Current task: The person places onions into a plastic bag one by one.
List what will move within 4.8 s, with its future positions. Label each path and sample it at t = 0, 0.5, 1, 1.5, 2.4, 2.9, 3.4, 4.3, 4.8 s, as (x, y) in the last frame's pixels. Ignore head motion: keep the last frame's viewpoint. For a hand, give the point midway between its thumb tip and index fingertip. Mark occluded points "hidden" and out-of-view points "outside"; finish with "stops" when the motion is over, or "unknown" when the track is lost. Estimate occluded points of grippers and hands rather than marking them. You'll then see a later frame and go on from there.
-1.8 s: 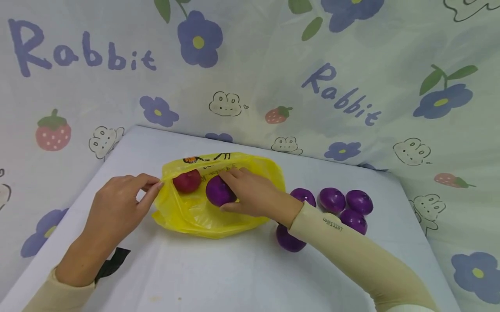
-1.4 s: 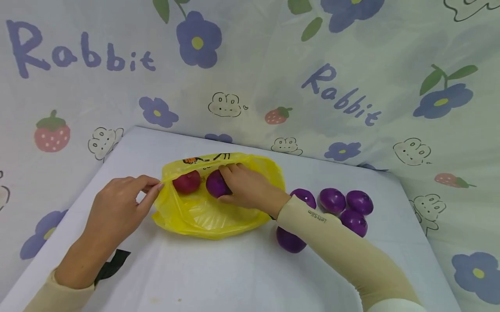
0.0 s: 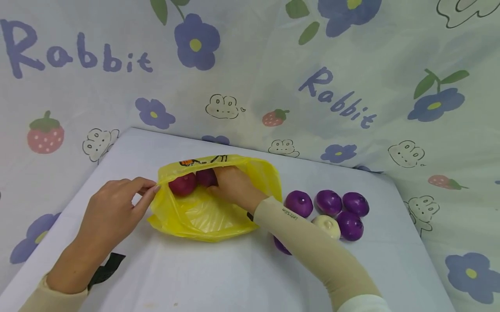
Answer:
purple onion: (280, 246) (280, 246) (280, 246) (280, 246) (280, 246) (280, 246) (280, 246) (280, 246) (295, 236)
right hand: (198, 178) (198, 176) (197, 177) (204, 176) (206, 192) (220, 207) (239, 225) (279, 229) (286, 233)

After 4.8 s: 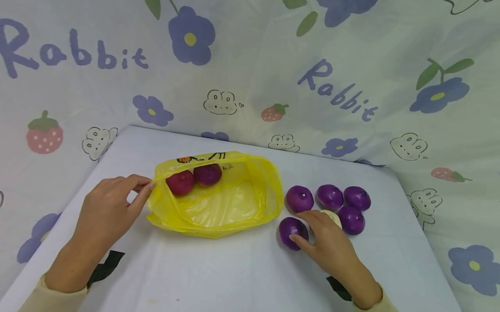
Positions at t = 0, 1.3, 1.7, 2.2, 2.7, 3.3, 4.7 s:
right hand: (286, 229) (281, 236) stops

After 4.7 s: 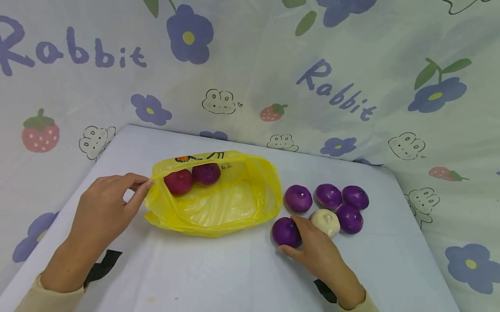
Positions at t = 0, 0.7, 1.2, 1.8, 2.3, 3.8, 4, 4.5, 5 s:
purple onion: (286, 233) (288, 233) (288, 234) (289, 233) (279, 226) (248, 201) (249, 199) (239, 196) (235, 189)
right hand: (276, 234) (277, 235) (279, 236) (279, 234) (269, 230) (239, 204) (239, 201) (229, 197) (224, 191)

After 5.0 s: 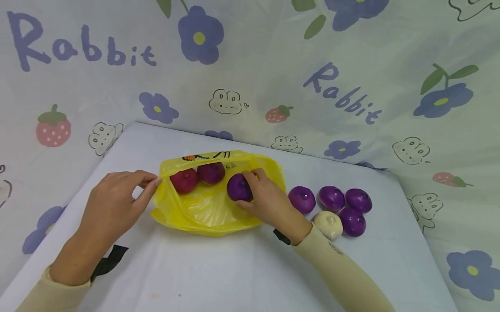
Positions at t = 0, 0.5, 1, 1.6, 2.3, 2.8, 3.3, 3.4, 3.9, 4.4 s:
purple onion: (240, 188) (238, 182) (240, 178) (236, 177) (234, 171) (234, 169) (232, 168) stops
right hand: (230, 190) (229, 182) (233, 178) (229, 178) (229, 173) (230, 171) (225, 171) stops

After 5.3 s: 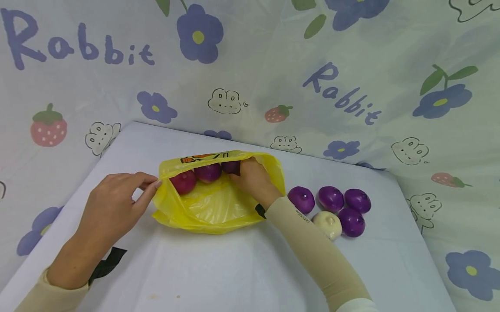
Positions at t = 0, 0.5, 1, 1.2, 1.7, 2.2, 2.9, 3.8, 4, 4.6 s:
right hand: (224, 170) (229, 169) (228, 175) (227, 178) (233, 190) (248, 205) (274, 218) (299, 207) (298, 205) (294, 201)

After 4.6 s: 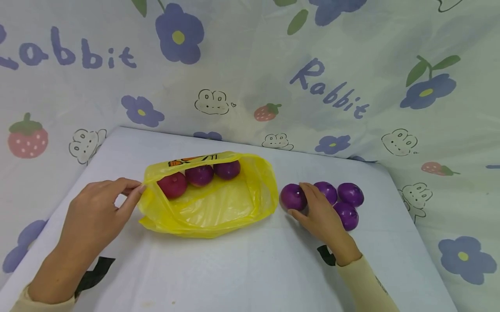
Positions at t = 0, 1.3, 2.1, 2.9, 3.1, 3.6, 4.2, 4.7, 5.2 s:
purple onion: (293, 198) (295, 198) (297, 198) (297, 193) (298, 193) (298, 193) (296, 195) (291, 197) (283, 201)
right hand: (287, 199) (286, 199) (287, 200) (288, 196) (289, 196) (288, 195) (285, 197) (279, 200) (272, 204)

